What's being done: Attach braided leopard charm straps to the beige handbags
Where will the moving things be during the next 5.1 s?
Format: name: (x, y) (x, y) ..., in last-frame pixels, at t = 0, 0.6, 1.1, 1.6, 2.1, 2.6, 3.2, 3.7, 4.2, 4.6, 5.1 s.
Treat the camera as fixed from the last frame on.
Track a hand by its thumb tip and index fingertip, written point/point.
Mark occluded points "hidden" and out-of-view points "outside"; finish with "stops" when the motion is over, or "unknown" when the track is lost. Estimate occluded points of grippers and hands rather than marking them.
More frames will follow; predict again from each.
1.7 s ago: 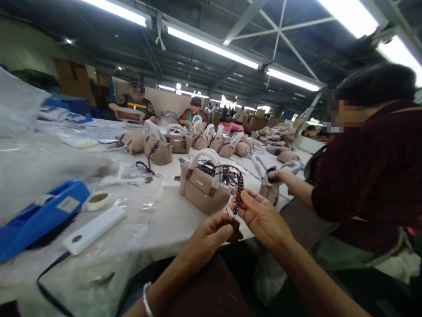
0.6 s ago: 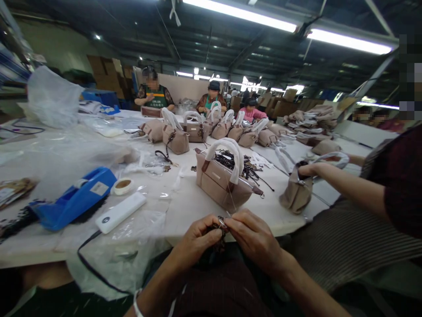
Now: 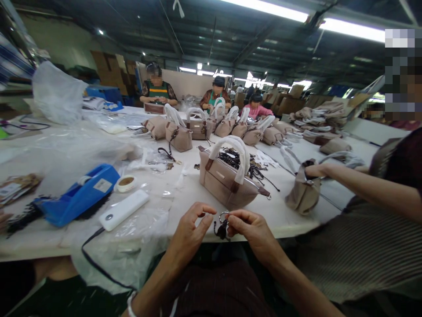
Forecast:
braided leopard charm strap: (222, 228) (219, 230) (227, 230) (240, 224) (249, 221) (251, 195) (252, 197) (252, 197) (247, 198) (245, 196) (235, 197)
left hand: (213, 216)/(217, 215) (220, 214)/(217, 223) (229, 216)/(225, 222) (241, 209)/(236, 216) (244, 203)/(243, 213) (243, 179)/(240, 179) (249, 179)/(243, 182) (245, 182)/(243, 184) (247, 182)/(247, 179) (245, 185)/(243, 184) (240, 182)/(238, 183)
right hand: (229, 216)/(226, 221) (227, 220)/(223, 219) (231, 216)/(229, 222) (245, 211)/(238, 215) (254, 208)/(247, 211) (255, 184)/(250, 189) (253, 179)/(251, 186) (250, 177)/(250, 184) (249, 176)/(245, 182) (246, 183)/(249, 183) (239, 181)/(244, 185)

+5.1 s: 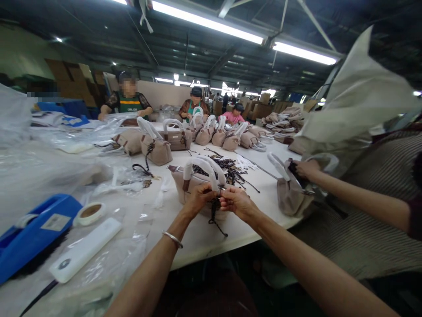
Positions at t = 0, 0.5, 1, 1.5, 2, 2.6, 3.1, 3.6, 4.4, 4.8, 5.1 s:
braided leopard charm strap: (216, 210) (213, 205) (214, 207) (211, 211) (206, 207) (209, 212) (212, 215) (213, 206) (212, 212) (211, 216) (211, 216)
beige handbag with wrapped handles: (200, 193) (200, 193) (197, 196) (196, 197) (193, 197) (190, 197) (198, 195) stops
left hand: (219, 193)/(218, 194) (214, 189)/(213, 191) (216, 191)/(219, 194) (212, 190)/(213, 192) (210, 188)/(213, 190) (211, 187)/(209, 192) (205, 193)/(206, 190) (216, 205)/(210, 201) (211, 210)/(212, 207) stops
right hand: (218, 192)/(224, 195) (216, 191)/(221, 194) (217, 189)/(222, 188) (213, 190)/(217, 194) (211, 189)/(217, 194) (212, 193)/(217, 197) (223, 202)/(221, 202) (232, 215)/(233, 217) (217, 208)/(217, 210) stops

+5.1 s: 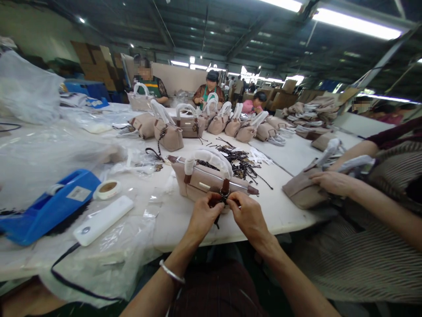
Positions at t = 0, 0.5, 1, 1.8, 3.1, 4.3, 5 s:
braided leopard charm strap: (220, 208) (226, 213) (225, 213) (231, 211) (226, 216) (223, 213) (223, 212)
left hand: (223, 204)/(224, 200) (222, 196)/(223, 201) (219, 200)/(218, 207) (224, 199)/(221, 196) (221, 196)/(222, 200) (211, 187)/(212, 191) (218, 194)/(221, 193)
right hand: (230, 200)/(228, 203) (231, 199)/(227, 203) (236, 194)/(234, 188) (229, 200)/(229, 200) (226, 198)/(224, 204) (226, 199)/(221, 193) (225, 198)/(222, 196)

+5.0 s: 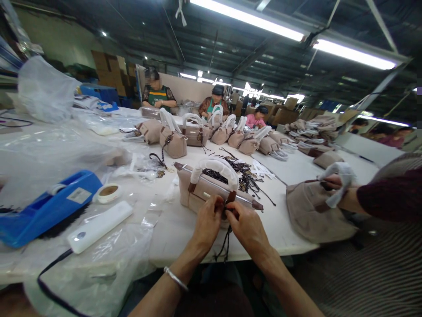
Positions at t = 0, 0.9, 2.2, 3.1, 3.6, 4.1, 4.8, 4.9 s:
braided leopard charm strap: (226, 226) (233, 224) (227, 221) (231, 230) (228, 213) (229, 211) (217, 221) (216, 222)
left hand: (221, 206)/(224, 205) (227, 207)/(224, 208) (224, 197)/(230, 202) (238, 213)/(244, 215) (228, 193)/(231, 196) (226, 203)/(227, 211) (223, 201)/(220, 208) (221, 202)/(219, 207)
right hand: (229, 211)/(225, 208) (232, 206)/(231, 207) (234, 199)/(231, 197) (253, 199)/(251, 198) unknown

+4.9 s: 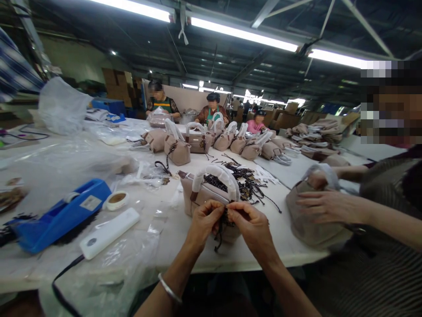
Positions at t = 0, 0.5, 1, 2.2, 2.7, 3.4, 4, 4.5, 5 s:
braided leopard charm strap: (221, 226) (217, 233) (215, 235) (213, 233) (213, 234) (214, 234) (220, 227) (225, 223) (226, 220)
left hand: (225, 206)/(223, 212) (221, 211)/(219, 213) (220, 211)/(219, 216) (220, 209)/(214, 205) (219, 209)/(212, 205) (219, 209)/(211, 205) (221, 208)/(211, 209) (224, 208)/(215, 211) (224, 208)/(215, 213)
right hand: (231, 210)/(228, 208) (227, 214)/(227, 210) (225, 215)/(226, 214) (222, 214)/(224, 218) (223, 214)/(224, 219) (223, 215)/(224, 218) (227, 212)/(224, 221) (229, 211)/(229, 219) (230, 214)/(230, 218)

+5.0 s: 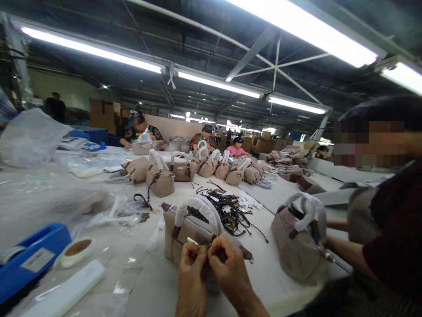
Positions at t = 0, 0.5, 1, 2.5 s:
braided leopard charm strap: (208, 261) (205, 272) (204, 279) (216, 243)
left hand: (206, 246)/(198, 253) (212, 250)/(207, 251) (210, 261)/(209, 269) (169, 222)/(167, 223)
right hand: (213, 253)/(213, 257) (214, 254)/(217, 257) (217, 262)/(217, 263) (229, 227)/(232, 234)

